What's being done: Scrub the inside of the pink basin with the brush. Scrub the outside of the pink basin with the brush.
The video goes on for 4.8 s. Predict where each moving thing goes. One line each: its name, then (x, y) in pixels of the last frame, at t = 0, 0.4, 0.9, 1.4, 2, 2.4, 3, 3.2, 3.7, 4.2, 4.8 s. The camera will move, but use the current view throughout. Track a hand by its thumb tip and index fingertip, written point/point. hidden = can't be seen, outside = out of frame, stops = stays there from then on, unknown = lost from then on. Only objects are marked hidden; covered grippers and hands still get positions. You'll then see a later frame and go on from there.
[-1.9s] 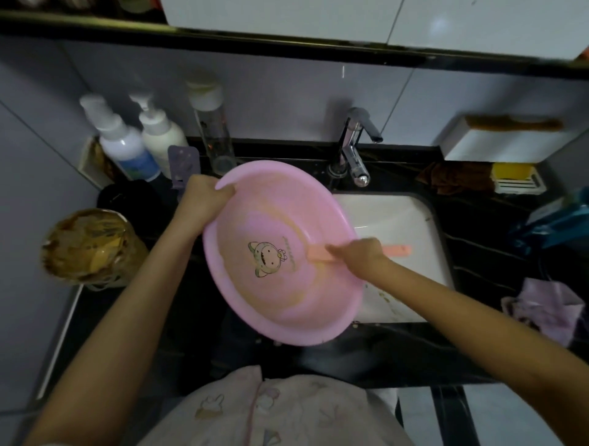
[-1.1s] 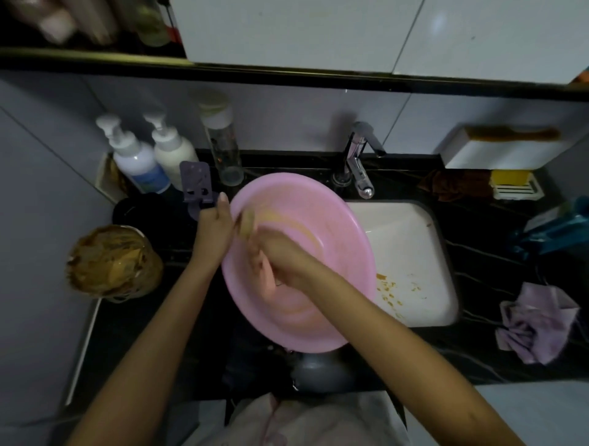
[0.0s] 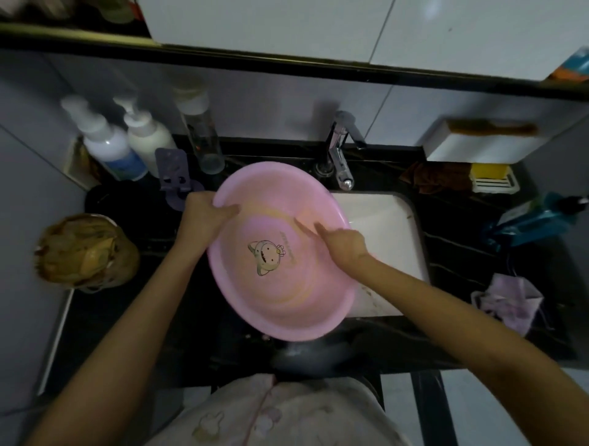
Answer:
pink plastic basin: (283, 251) (294, 253) (293, 252) (300, 251) (351, 277) (382, 287) (368, 257) (362, 253) (356, 242) (357, 241) (349, 237)
peach-handled scrub brush: (327, 235) (294, 232) (362, 271) (337, 314) (459, 270) (449, 239) (454, 249) (441, 240) (425, 234) (440, 229) (421, 238)
left hand: (237, 205)/(234, 204) (245, 191)/(245, 200) (250, 191)/(238, 196) (257, 195)/(243, 201) (289, 233)/(280, 243) (407, 281)/(388, 260) (349, 208)/(330, 234) (341, 205)/(324, 231) (332, 192)/(315, 225) (332, 195)/(312, 224) (323, 188)/(302, 219)
right hand: (332, 242)/(319, 219) (302, 243)/(286, 217) (348, 276)/(346, 267) (352, 310)/(321, 305) (442, 266)/(437, 256) (432, 239)/(436, 220) (444, 231)/(444, 205) (430, 229)/(429, 201) (418, 228)/(408, 202) (431, 219)/(426, 193) (419, 234)/(409, 203)

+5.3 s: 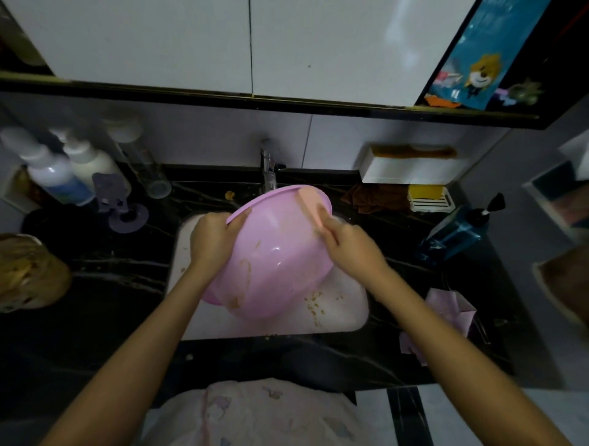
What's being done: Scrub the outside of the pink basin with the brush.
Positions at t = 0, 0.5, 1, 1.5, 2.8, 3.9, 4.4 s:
peach-handled scrub brush: (329, 230) (311, 257) (353, 262) (304, 274) (293, 314) (277, 314) (301, 280)
left hand: (246, 210)/(226, 238) (245, 207)/(225, 235) (233, 205)/(220, 235) (224, 209)/(218, 237) (234, 210)/(229, 238) (233, 215)/(226, 245) (230, 219)/(225, 250)
right hand: (322, 226)/(319, 202) (306, 254)/(296, 221) (346, 245)/(350, 219) (303, 264)/(325, 245) (294, 299)/(307, 297) (273, 299)/(310, 289) (301, 271)/(331, 256)

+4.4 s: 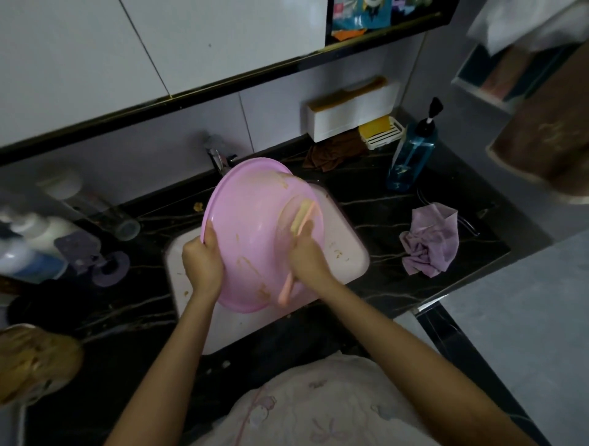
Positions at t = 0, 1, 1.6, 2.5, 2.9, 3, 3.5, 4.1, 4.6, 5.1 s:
peach-handled scrub brush: (295, 250) (298, 271) (303, 268) (285, 261) (290, 268) (311, 254) (296, 291) (303, 262) (288, 270) (288, 269)
right hand: (291, 243)/(313, 218) (293, 266)/(309, 233) (299, 256)/(314, 244) (283, 250)/(304, 226) (289, 259)/(310, 244) (302, 250)/(321, 233) (292, 290)/(284, 294) (305, 270)/(297, 265) (278, 268)/(296, 249) (276, 263)/(298, 233)

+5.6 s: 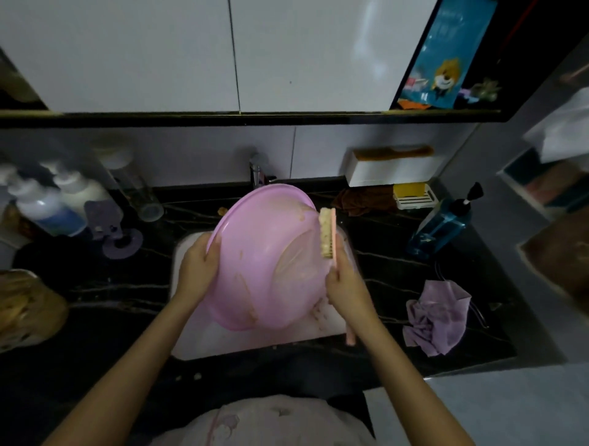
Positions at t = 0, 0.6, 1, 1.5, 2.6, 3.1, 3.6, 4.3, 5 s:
pink plastic basin: (269, 257) (272, 260) (278, 261) stops
peach-handled scrub brush: (338, 271) (321, 239) (344, 215) (296, 255) (346, 236) (315, 255) (369, 249) (311, 272) (316, 284)
left hand: (218, 236)/(221, 248) (236, 220)/(233, 242) (244, 220)/(240, 243) (245, 221)/(240, 245) (260, 230)/(256, 245) (258, 231)/(255, 245) (252, 229)/(248, 248) (262, 228)/(259, 238) (261, 224)/(256, 240)
right hand: (329, 268)/(339, 228) (319, 229)/(307, 212) (336, 208)/(319, 187) (293, 249)/(273, 226) (335, 221)/(332, 201) (311, 255)/(311, 222) (357, 232)/(356, 211) (311, 275)/(299, 244) (314, 291)/(303, 259)

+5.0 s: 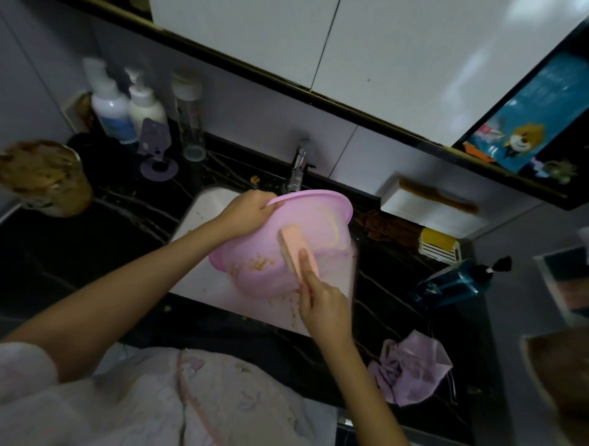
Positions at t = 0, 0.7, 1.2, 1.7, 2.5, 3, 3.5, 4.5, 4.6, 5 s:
peach-handled scrub brush: (306, 276) (319, 252) (350, 254) (343, 250) (312, 255) (353, 257) (309, 247) (317, 253) (342, 259) (356, 255)
left hand: (283, 200)/(272, 213) (285, 203)/(273, 217) (286, 201)/(274, 216) (232, 228)/(227, 230) (287, 199)/(267, 215) (277, 197)/(258, 213) (280, 196)/(260, 212) (257, 210)/(246, 226) (257, 208)/(246, 225) (258, 204)/(249, 221)
right hand: (302, 281)/(306, 248) (317, 248)/(327, 223) (343, 249)/(360, 226) (338, 244)/(350, 222) (307, 256)/(314, 225) (346, 246)/(352, 225) (307, 247)/(313, 216) (314, 251)/(319, 221) (340, 255)/(343, 228) (353, 246)/(358, 226)

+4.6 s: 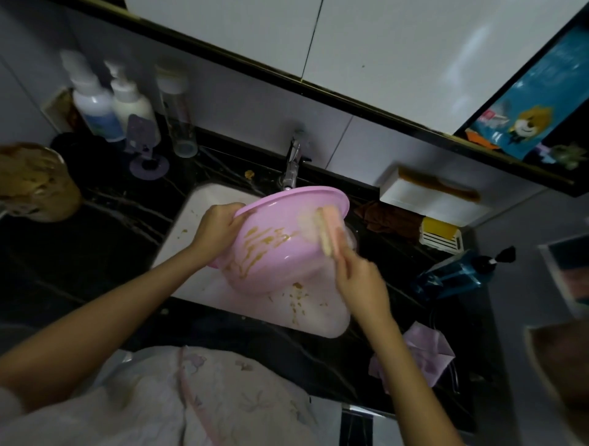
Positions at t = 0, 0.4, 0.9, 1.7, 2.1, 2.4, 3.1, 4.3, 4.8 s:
peach-handled scrub brush: (341, 257) (356, 251) (321, 255) (310, 255) (321, 253) (285, 260) (335, 264) (340, 255) (317, 272)
left hand: (251, 207)/(241, 224) (252, 203)/(244, 220) (250, 198)/(240, 217) (261, 209)/(251, 221) (262, 209)/(252, 218) (264, 207)/(252, 219) (252, 214)/(243, 231) (258, 191)/(242, 215) (249, 193)/(236, 216)
right hand: (339, 253)/(342, 224) (352, 243)/(357, 222) (318, 254)/(322, 225) (305, 258)/(318, 222) (316, 251)/(331, 220) (280, 266)/(292, 228) (332, 260)/(336, 232) (338, 244)/(347, 223) (324, 256)/(332, 238)

